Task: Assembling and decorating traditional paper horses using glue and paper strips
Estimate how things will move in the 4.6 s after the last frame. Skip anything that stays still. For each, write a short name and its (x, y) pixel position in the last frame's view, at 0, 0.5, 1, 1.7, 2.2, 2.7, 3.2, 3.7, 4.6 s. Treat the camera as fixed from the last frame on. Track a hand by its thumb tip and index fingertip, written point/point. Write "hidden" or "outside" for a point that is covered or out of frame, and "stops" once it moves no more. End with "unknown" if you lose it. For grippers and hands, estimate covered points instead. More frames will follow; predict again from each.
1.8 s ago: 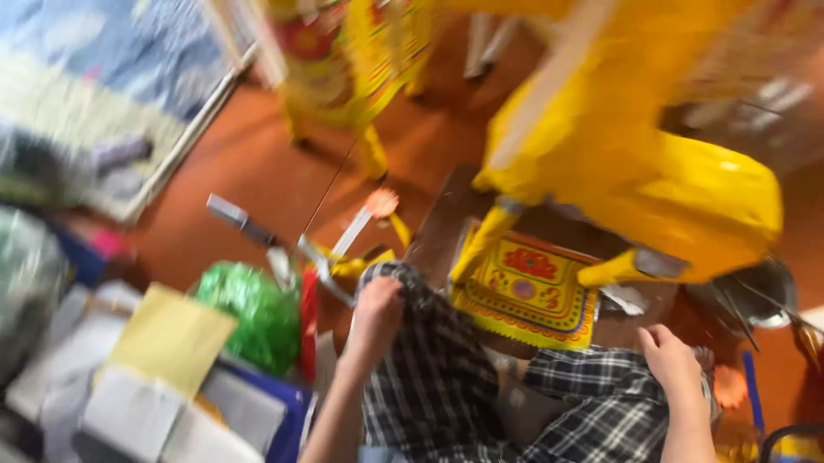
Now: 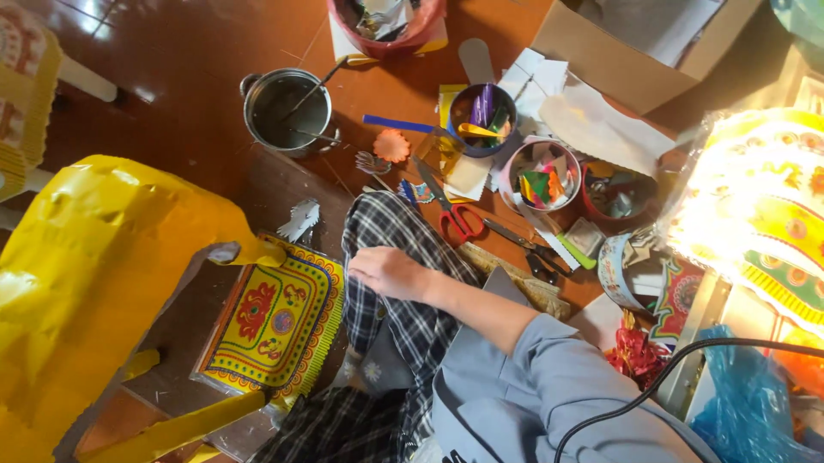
red fringed paper mane strip: outside outside outside outside outside outside (322, 356) (280, 358) (265, 334)
thin glue applicator stick: (313, 135) (313, 135) (313, 135) (313, 135) (313, 135) (313, 135) (313, 135) (313, 135) (307, 167)
right hand: (349, 274)/(351, 275) (348, 264)/(355, 264) (327, 242)/(335, 237) (334, 242)/(349, 222) (325, 219)/(337, 204) unknown

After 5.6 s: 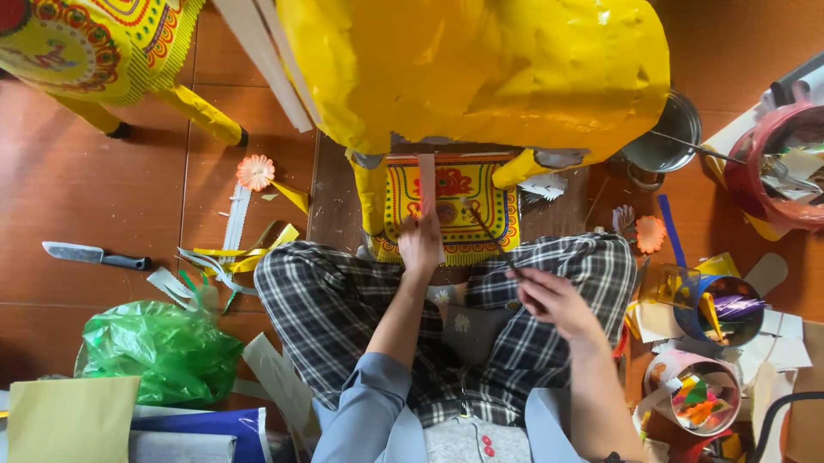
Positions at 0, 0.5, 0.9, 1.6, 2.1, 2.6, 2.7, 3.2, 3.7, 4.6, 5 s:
red fringed paper mane strip: (429, 203) (431, 205) (429, 208) (426, 207) (425, 206) (424, 211) (422, 210) (420, 211) (420, 215) (418, 214) (409, 209)
thin glue applicator stick: (492, 238) (465, 236) (453, 203) (463, 258) (480, 279) (426, 229) (423, 227) (415, 203) (430, 240) (451, 296) (454, 305)
left hand: (431, 227)/(429, 220) (433, 238)/(428, 212) (433, 245)/(428, 217) (428, 243)/(429, 217) (425, 233)/(419, 209) (422, 241)/(413, 218) (420, 242)/(414, 218) (416, 246)/(409, 222) (411, 242)/(406, 236) stops
right hand: (528, 285)/(515, 272) (484, 257)/(472, 237) (464, 228)/(460, 216) (491, 286)/(470, 260) (501, 308)/(487, 291) (458, 260)/(443, 239) (454, 258)/(441, 240) (433, 224)/(434, 219) (458, 283)/(447, 255) (474, 321)/(458, 300) (474, 334)/(461, 312)

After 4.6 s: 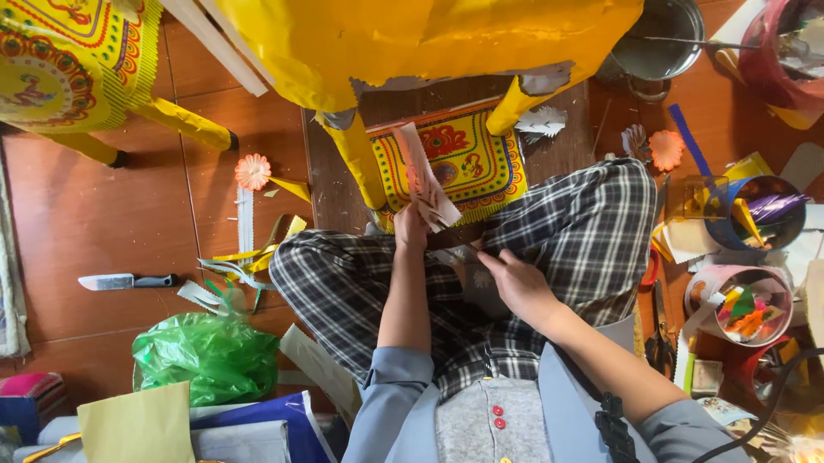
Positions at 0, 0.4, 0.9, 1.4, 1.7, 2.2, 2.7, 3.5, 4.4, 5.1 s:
red fringed paper mane strip: (424, 177) (414, 175) (416, 178) (410, 194) (424, 208) (374, 138) outside hidden hidden hidden
thin glue applicator stick: (469, 246) (472, 254) (556, 167) (653, 67) stops
left hand: (420, 203)/(423, 209) (424, 202)/(421, 205) (422, 204)/(422, 206) (421, 220)/(423, 230) (404, 224)/(412, 216) (342, 266)/(346, 211) (85, 114)/(85, 64) unknown
right hand: (498, 270)/(479, 253) (501, 283)/(484, 264) (622, 209)/(613, 182) (532, 171)/(502, 188) (430, 223)/(425, 218) outside unknown

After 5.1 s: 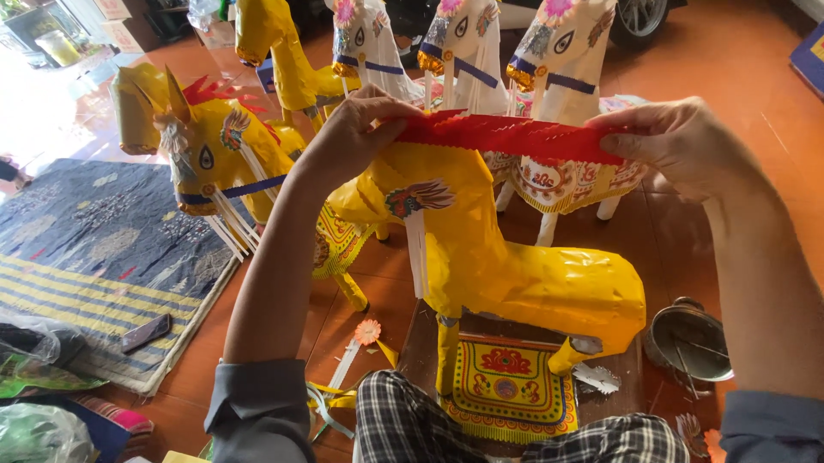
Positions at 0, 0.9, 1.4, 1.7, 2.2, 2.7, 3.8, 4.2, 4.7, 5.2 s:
red fringed paper mane strip: (505, 135) (476, 150) (493, 152) (512, 147) (514, 152) (511, 156) (488, 156) (500, 145) (496, 143) (471, 154)
left hand: (404, 119)/(425, 114) (403, 122)/(408, 117) (441, 128)/(449, 108) (449, 130)/(463, 118) (456, 143)/(465, 122) (459, 141)/(468, 127) (414, 130)/(419, 119) (400, 126)/(408, 118) (397, 123)/(405, 121) (394, 123)/(401, 120)
right hand: (604, 140)/(595, 126) (536, 212)/(537, 200) (566, 191)/(572, 157) (587, 174)/(586, 151) (589, 176)/(586, 157) (583, 178)/(581, 164) (566, 203)/(565, 192) (603, 172)/(597, 136) (597, 169)/(589, 146) (543, 214)/(542, 199)

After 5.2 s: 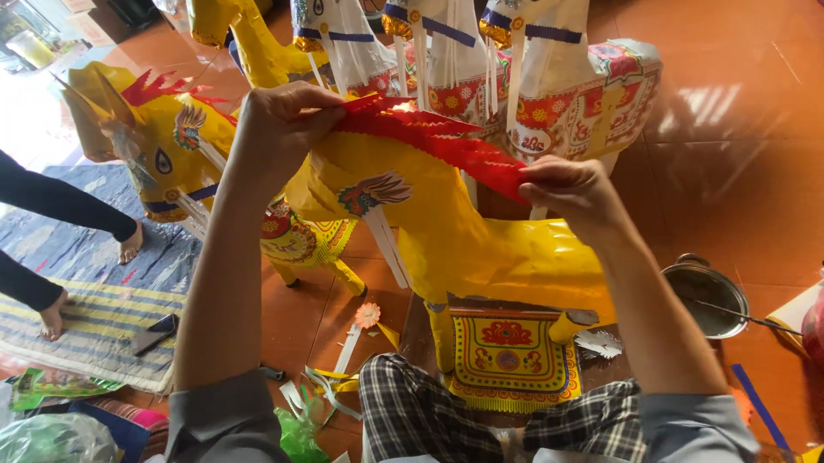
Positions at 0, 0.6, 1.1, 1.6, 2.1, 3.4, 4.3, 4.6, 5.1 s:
red fringed paper mane strip: (435, 136) (427, 135) (429, 139) (437, 144) (420, 139) (411, 147) (404, 132) (404, 132) hidden
left hand: (342, 112)/(349, 107) (337, 119)/(350, 109) (338, 118)/(350, 108) (339, 120)/(348, 111) (334, 120)/(344, 112) (320, 129)/(331, 117) (320, 123)/(320, 114) (315, 268)/(319, 269) (412, 382)/(411, 372)
right hand: (524, 193)/(522, 176) (472, 206)/(475, 196) (491, 208)/(498, 191) (504, 214)/(509, 197) (469, 205)/(474, 195) (457, 214)/(459, 205) (509, 261)/(515, 234) (522, 394)/(513, 380) (538, 402)/(538, 385)

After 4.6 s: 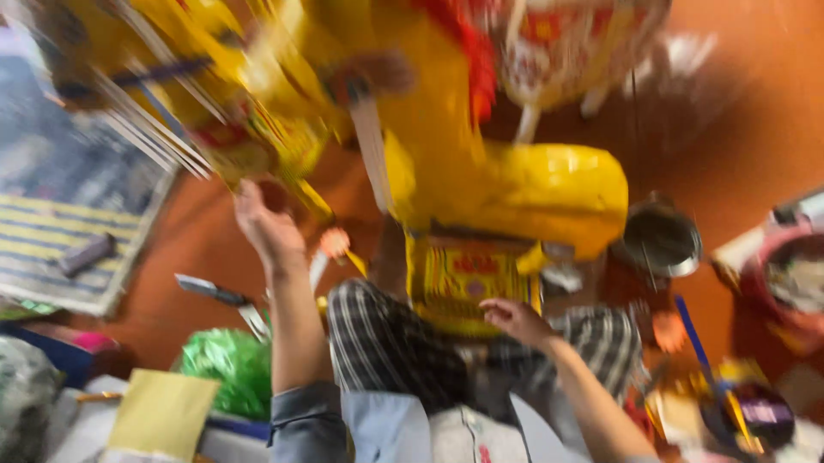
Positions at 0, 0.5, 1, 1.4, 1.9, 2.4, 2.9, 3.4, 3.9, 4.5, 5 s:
pale gold paper cutout: hidden hidden hidden (349, 453) (352, 415) (357, 367) (409, 337) (404, 345) (480, 283) (468, 311) (471, 300)
pale gold paper cutout: hidden hidden hidden hidden hidden hidden hidden (368, 369) (342, 392) hidden hidden
left hand: (280, 176)/(285, 178) (383, 303)/(382, 293) (283, 391)/(286, 397) (323, 393)/(324, 391) (349, 434)/(346, 431) (358, 383)/(352, 383) (392, 363)/(404, 353) (364, 367)/(365, 360) (419, 332)/(422, 317) (470, 288)/(470, 290) (471, 286)/(471, 287)
right hand: (490, 315)/(482, 302) (499, 322)/(500, 307) (498, 325)/(497, 309) (498, 329)/(496, 316) (494, 333)/(493, 324) (426, 370)/(420, 357) (412, 356)/(411, 355) (413, 363)/(418, 361) (479, 284)/(480, 295) (476, 285)/(477, 294) (483, 310)/(479, 300)

